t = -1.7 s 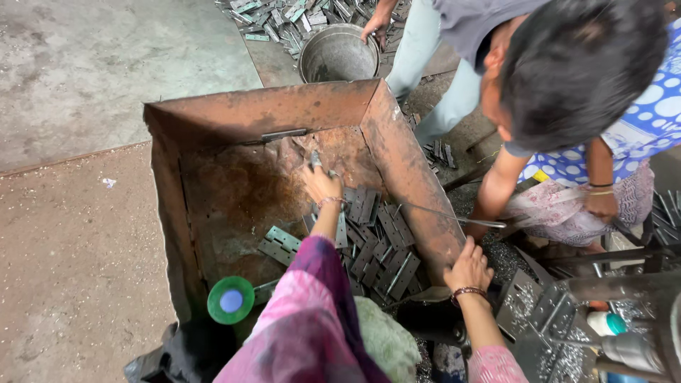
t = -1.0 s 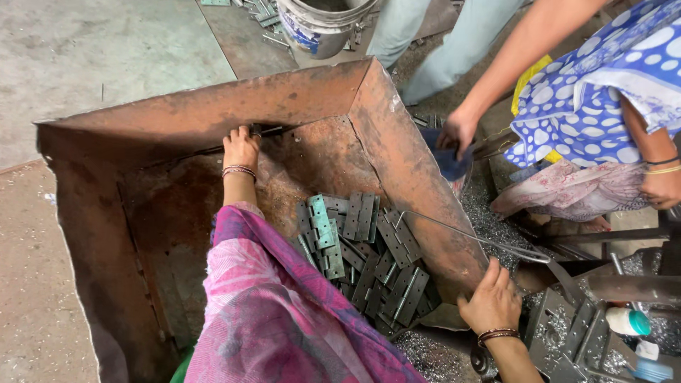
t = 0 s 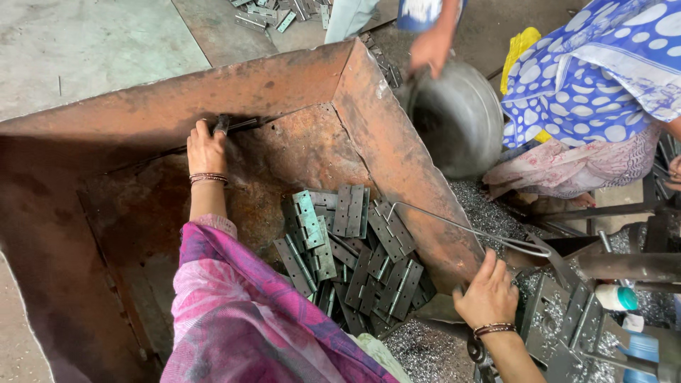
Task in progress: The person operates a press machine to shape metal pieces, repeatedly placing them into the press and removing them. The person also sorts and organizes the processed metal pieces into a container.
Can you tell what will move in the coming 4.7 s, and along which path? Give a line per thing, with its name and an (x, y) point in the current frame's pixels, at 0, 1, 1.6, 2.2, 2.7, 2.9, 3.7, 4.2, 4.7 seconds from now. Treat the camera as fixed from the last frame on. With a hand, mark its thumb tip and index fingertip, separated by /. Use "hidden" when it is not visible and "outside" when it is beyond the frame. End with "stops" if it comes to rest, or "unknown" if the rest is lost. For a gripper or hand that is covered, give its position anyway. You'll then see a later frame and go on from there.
steel butt hinge: (236, 124) (242, 123) (257, 118) (271, 113) (386, 231) (430, 331) outside outside outside
left hand: (218, 139)/(217, 137) (239, 140)/(208, 135) (268, 118)/(240, 106) (258, 119)/(260, 103) (365, 202)/(334, 170) (402, 292)/(374, 245) outside/(490, 376) outside/(473, 361) outside/(476, 369)
right hand: (457, 289)/(493, 250) (455, 289)/(492, 254) (455, 285)/(491, 250) (450, 294)/(484, 256) (437, 297)/(469, 255) (424, 290)/(453, 260) outside outside outside/(485, 379)

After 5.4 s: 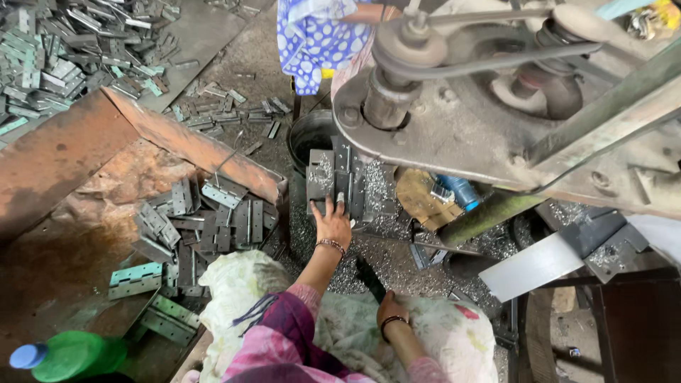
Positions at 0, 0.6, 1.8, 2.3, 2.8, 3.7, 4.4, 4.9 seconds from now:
steel butt hinge: (349, 191) (350, 192) (348, 180) (351, 172) (350, 175) (347, 222) (357, 213) (360, 208)
black wrapped press lever: (369, 279) (372, 288) (367, 285) (376, 280) (372, 291) (374, 297) (380, 293) (383, 290)
left hand: (346, 223)/(343, 219) (347, 216)/(341, 210) (342, 213)/(338, 206) (344, 197)/(339, 193) (341, 201)/(336, 193) (336, 232)/(337, 226) (347, 234)/(342, 225) (352, 237)/(347, 232)
right hand: (385, 297)/(388, 307) (382, 311)/(390, 303) (377, 311)/(389, 299) (388, 306)/(397, 297) (384, 317)/(391, 308) (379, 277)/(390, 261) (371, 244)/(369, 228) (391, 316)/(401, 307)

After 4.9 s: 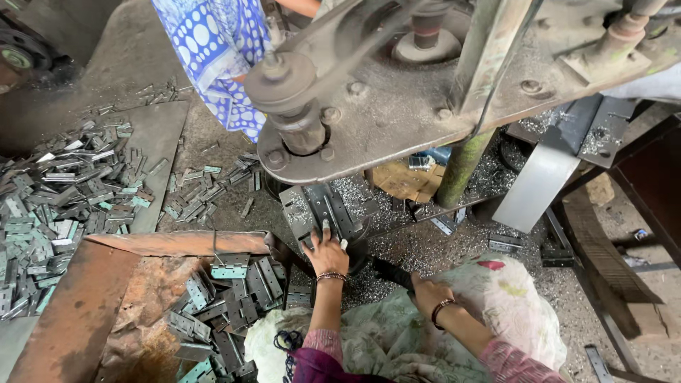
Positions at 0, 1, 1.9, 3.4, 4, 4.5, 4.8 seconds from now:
steel butt hinge: (332, 215) (327, 215) (326, 211) (320, 196) (316, 195) (304, 200) hidden
left hand: (339, 245)/(333, 242) (335, 247)/(331, 245) (334, 239)/(329, 239) (330, 230)/(327, 231) (322, 223)/(319, 220) (315, 229)/(309, 225) (245, 317)/(232, 320)
right hand: (410, 293)/(416, 279) (417, 304)/(414, 283) (409, 296)/(410, 277) (407, 288)/(416, 282) (409, 296)/(414, 282) (412, 289)/(419, 269) (415, 279)/(419, 262)

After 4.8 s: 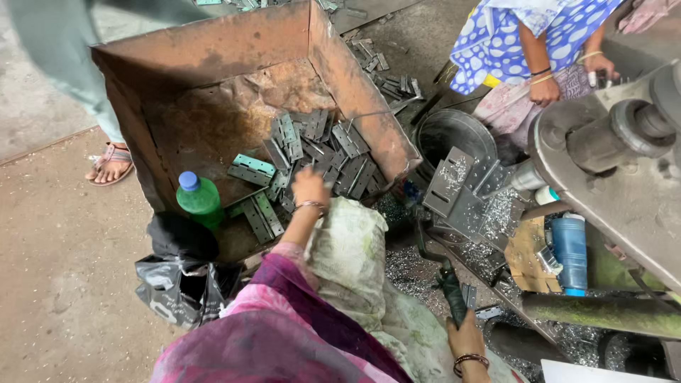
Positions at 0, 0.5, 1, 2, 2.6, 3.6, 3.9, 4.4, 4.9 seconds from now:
steel butt hinge: hidden (289, 185) (380, 173) (451, 217) (459, 224) (473, 205) (475, 201) (473, 199) (474, 193)
black wrapped press lever: (453, 296) (452, 296) (446, 292) (448, 289) (450, 293) (450, 292) (443, 295) (451, 290) (440, 291)
left hand: (330, 186)/(320, 176) (282, 188)/(274, 177) (369, 194)/(367, 169) (451, 241)/(437, 223) (437, 262)/(433, 236) (456, 222)/(452, 219) (455, 224)/(452, 219) (456, 219)/(450, 212) (458, 211)/(452, 206)
right hand: (450, 319)/(466, 315) (449, 322)/(467, 317) (440, 317)/(458, 312) (442, 317)/(459, 312) (443, 320)/(464, 312) (443, 316)/(456, 314) (441, 321)/(451, 318) (442, 317)/(455, 314) (435, 318)/(449, 313)

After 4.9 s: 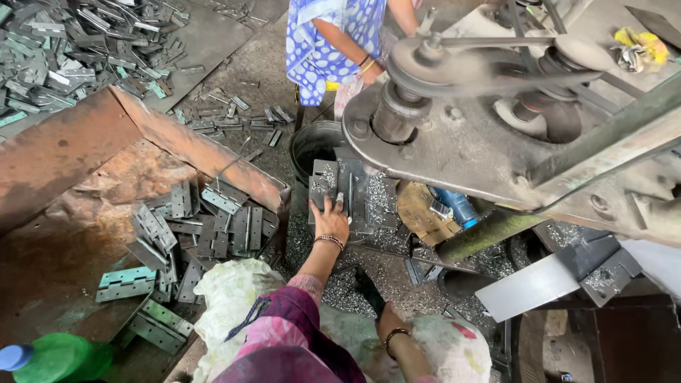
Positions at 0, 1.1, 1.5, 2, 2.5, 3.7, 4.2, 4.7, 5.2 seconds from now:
steel butt hinge: (350, 193) (348, 181) (344, 181) (350, 219) (369, 227) (348, 204) (349, 205) (343, 196) (349, 189)
black wrapped press lever: (369, 292) (365, 298) (369, 295) (372, 290) (380, 301) (368, 294) (365, 299) (366, 296) (371, 284)
left hand: (345, 215)/(340, 212) (342, 192)/(339, 186) (338, 202)/(335, 195) (335, 250)/(336, 242) (334, 230)/(338, 222) (345, 233)/(340, 231) (345, 233)/(344, 225) (340, 222)/(336, 218) (342, 224)/(338, 220)
right hand: (378, 317)/(388, 304) (370, 319)/(385, 301) (377, 320)/(385, 311) (380, 316)/(391, 302) (385, 249)/(389, 242) (376, 325)/(386, 314) (373, 324)/(384, 309) (375, 325)/(387, 309) (380, 311)/(392, 297)

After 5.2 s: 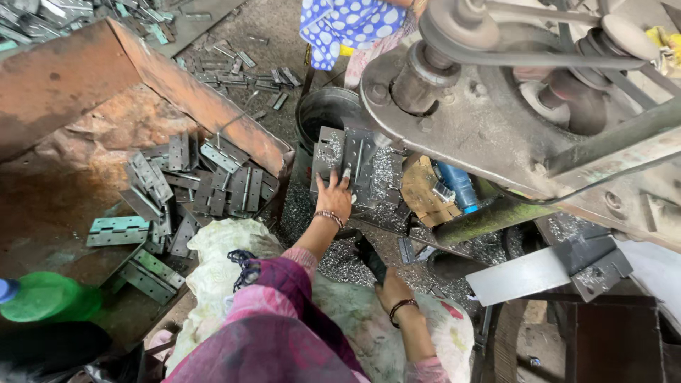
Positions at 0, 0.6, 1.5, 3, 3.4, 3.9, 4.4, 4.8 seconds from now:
steel butt hinge: hidden hidden hidden (195, 222) (189, 232) (352, 186) (356, 178) (357, 170)
left hand: (349, 197)/(345, 193) (352, 190)/(348, 184) (305, 186)/(296, 173) (189, 223)/(190, 222) (185, 236)/(169, 240) (342, 208)/(337, 201) (348, 207)/(345, 203) (352, 203)/(346, 199)

